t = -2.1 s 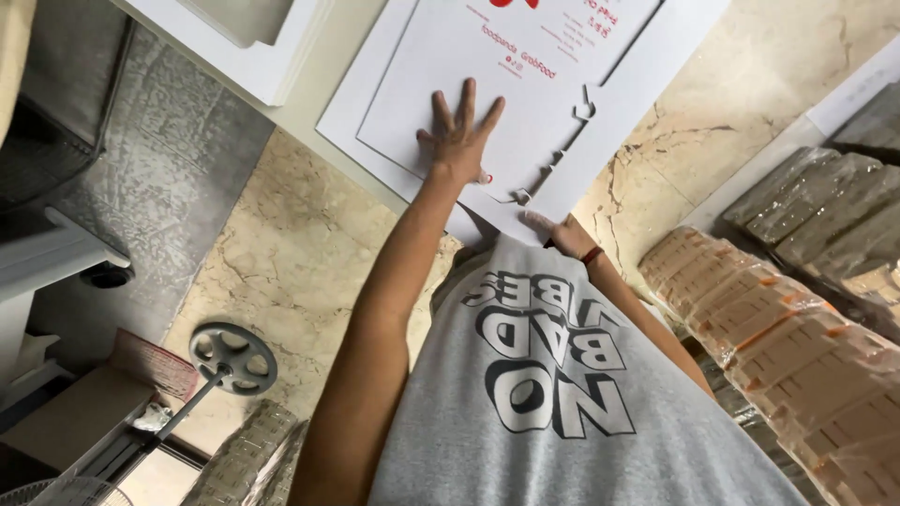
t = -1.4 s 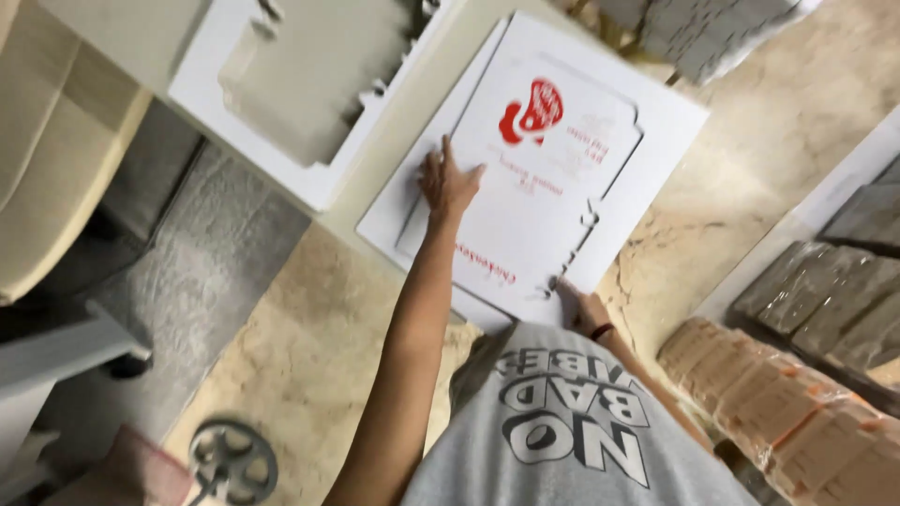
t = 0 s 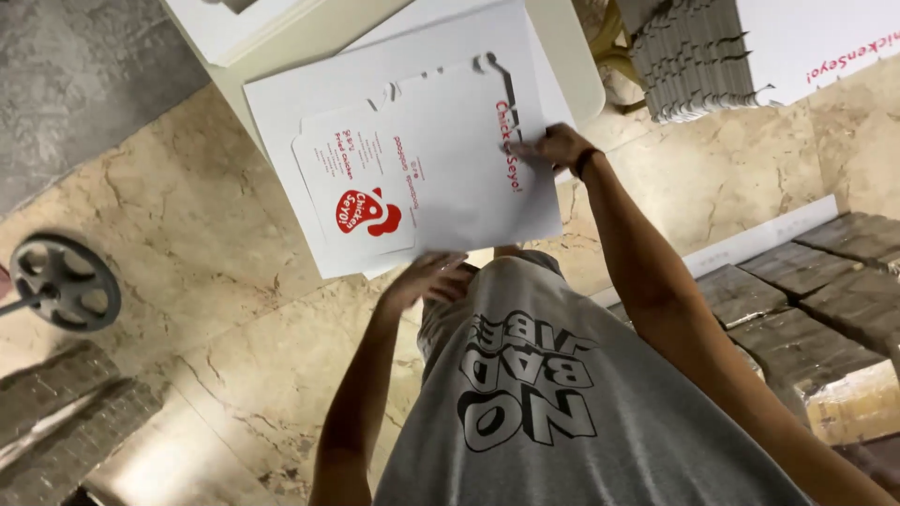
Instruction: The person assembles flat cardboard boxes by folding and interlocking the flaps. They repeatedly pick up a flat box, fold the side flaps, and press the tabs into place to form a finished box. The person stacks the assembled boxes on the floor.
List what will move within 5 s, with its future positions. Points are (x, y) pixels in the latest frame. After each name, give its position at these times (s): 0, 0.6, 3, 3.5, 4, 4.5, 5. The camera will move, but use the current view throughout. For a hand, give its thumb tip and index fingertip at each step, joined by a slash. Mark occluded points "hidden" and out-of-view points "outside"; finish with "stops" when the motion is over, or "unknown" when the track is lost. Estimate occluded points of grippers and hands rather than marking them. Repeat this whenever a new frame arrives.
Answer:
printed die-cut box blanks: (408, 162) (402, 156) (437, 130) (403, 142) (407, 153) stops
white cardboard offcut frame: (404, 155) (399, 149) (433, 129) (398, 138) (392, 150) (399, 149) (404, 153)
left hand: (457, 253)/(464, 253) (531, 184)/(498, 114) (466, 167)/(475, 127) (492, 198)/(463, 124) (468, 182)/(465, 117) (421, 214)/(427, 158) (435, 215)/(430, 152)
right hand: (519, 150)/(528, 139) (512, 138)/(529, 141) (548, 185)/(553, 171) (512, 183)/(515, 200) (493, 192)/(490, 213) (455, 208)/(452, 227) (444, 215)/(445, 245)

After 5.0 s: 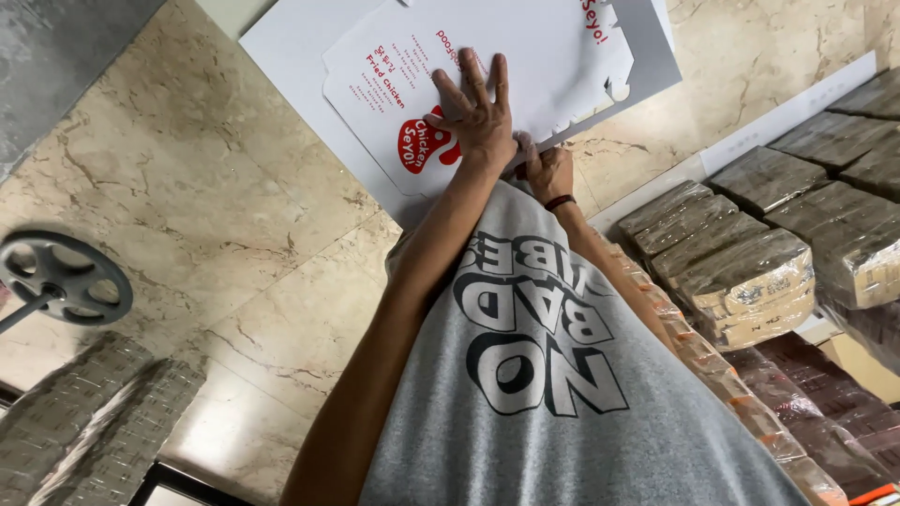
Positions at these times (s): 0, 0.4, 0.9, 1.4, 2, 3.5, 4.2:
printed die-cut box blanks: (471, 63) (474, 66) (472, 69) (465, 68) (477, 47) (450, 45) (450, 45)
white cardboard offcut frame: (464, 63) (469, 68) (466, 72) (460, 72) (467, 42) (436, 34) outside
left hand: (506, 136)/(498, 57) (499, 135)/(498, 58) (499, 131)/(497, 56) (487, 124)/(498, 56) (489, 129)/(477, 73) (338, 181)/(278, 195) outside
right hand: (522, 135)/(522, 170) (523, 140)/(522, 157) (520, 142)/(531, 176) (521, 132)/(519, 167) (524, 139)/(529, 164) outside outside

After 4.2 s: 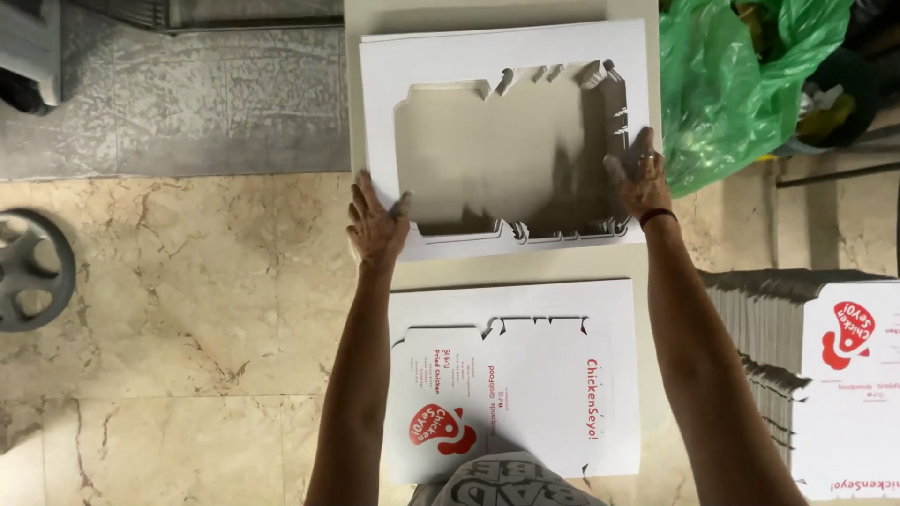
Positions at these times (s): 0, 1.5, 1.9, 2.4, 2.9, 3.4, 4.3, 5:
printed die-cut box blanks: (489, 396) (501, 411) (516, 446) outside outside outside (875, 455) (875, 455)
white cardboard offcut frame: (509, 148) (489, 136) stops
left hand: (409, 196)/(359, 172) (415, 405)/(382, 391) (412, 449)/(397, 414) (775, 359)/(793, 326) (846, 312)/(831, 256) (841, 309)/(821, 273) (387, 449)/(369, 434) (388, 399)/(366, 371)
right hand: (613, 156)/(654, 126) (572, 421)/(592, 398) (585, 437)/(596, 419) outside outside outside (615, 448)/(615, 437) (613, 465)/(605, 458)

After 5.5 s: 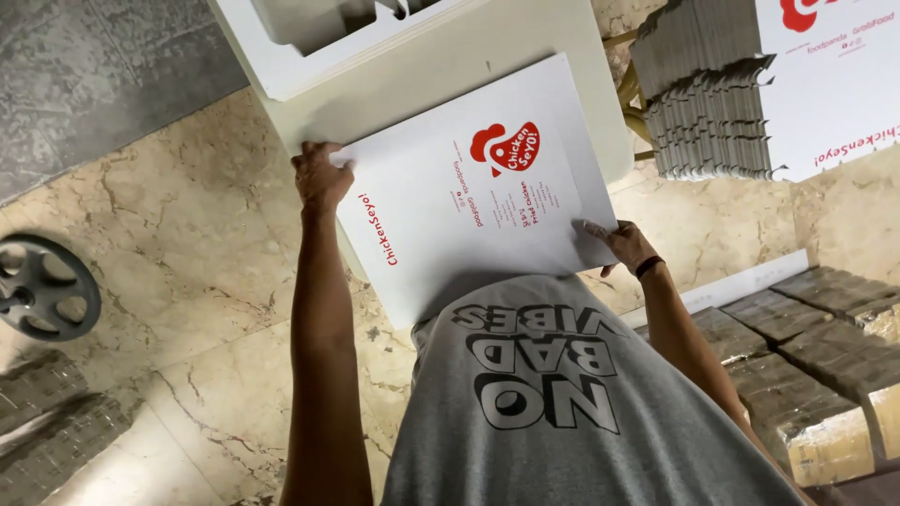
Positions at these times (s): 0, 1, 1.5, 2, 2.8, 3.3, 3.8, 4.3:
bunch of printed cardboard sheets: (475, 190) (467, 184) (466, 212) (471, 227) (465, 197) (470, 175) (477, 183) (475, 156)
left hand: (354, 164)/(341, 149) (359, 162)/(334, 152) (395, 334)/(401, 337) (363, 361)/(400, 349) (348, 155)/(354, 142) (349, 158)/(351, 135) (353, 158)/(351, 139) (437, 155)/(404, 114)
right hand: (585, 229)/(590, 236) (578, 216)/(592, 220) (623, 200)/(599, 219) (579, 213)/(589, 222) (586, 211)/(580, 217) (583, 184)/(588, 197) (579, 220)/(575, 224) (583, 193)/(590, 203)

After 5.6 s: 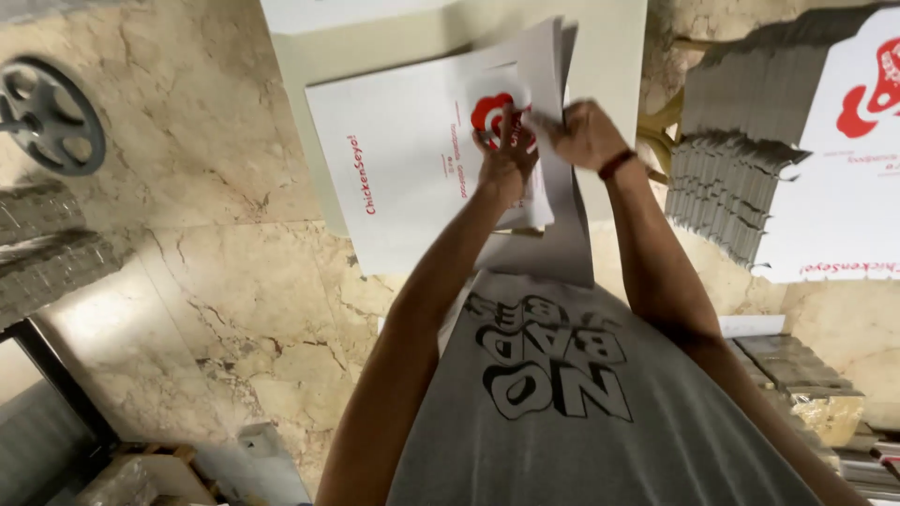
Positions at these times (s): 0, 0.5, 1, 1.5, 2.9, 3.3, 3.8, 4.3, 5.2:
bunch of printed cardboard sheets: (450, 162) (457, 179) (461, 186) (479, 185) (462, 179) (457, 181) (470, 202) (455, 194) (450, 200)
left hand: (518, 200)/(537, 161) (510, 194)/(514, 148) (470, 212)/(519, 185) (471, 244)/(520, 207) (481, 210)/(521, 203) (490, 203)/(534, 205) (446, 217)/(480, 218) (405, 240)/(456, 240) (404, 246)/(459, 231)
right hand: (535, 133)/(562, 158) (495, 168)/(508, 156) (629, 271)/(641, 274) (551, 251)/(545, 275) (471, 309)/(478, 298) (452, 356)/(444, 330) (565, 261)/(556, 264) (452, 257)/(458, 294) (432, 267)/(438, 255)

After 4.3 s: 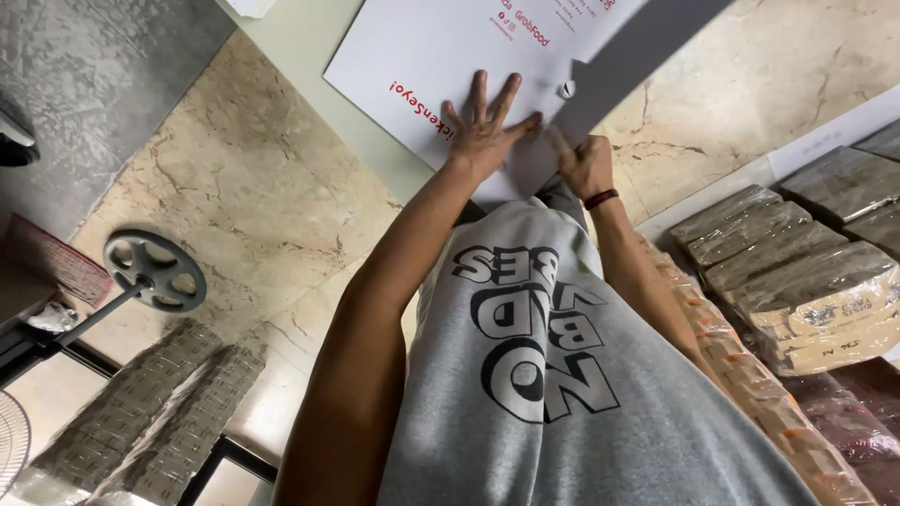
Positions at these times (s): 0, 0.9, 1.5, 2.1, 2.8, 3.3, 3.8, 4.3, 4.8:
bunch of printed cardboard sheets: (513, 56) (510, 71) (512, 71) (571, 22) (530, 122) (530, 91) (472, 47) (479, 25) (477, 33)
left hand: (485, 148)/(540, 113) (487, 157)/(538, 100) (469, 146)/(512, 80) (499, 111)/(491, 55) (526, 245)/(498, 233) (626, 187)/(624, 191) (624, 81)/(610, 11) (640, 40)/outside (652, 38)/outside
right hand: (547, 133)/(577, 171) (531, 158)/(527, 149) (523, 187)/(517, 174) (559, 189)/(563, 178) (684, 131)/(679, 102) (660, 112)/(657, 105) (636, 16)/(666, 12) outside outside

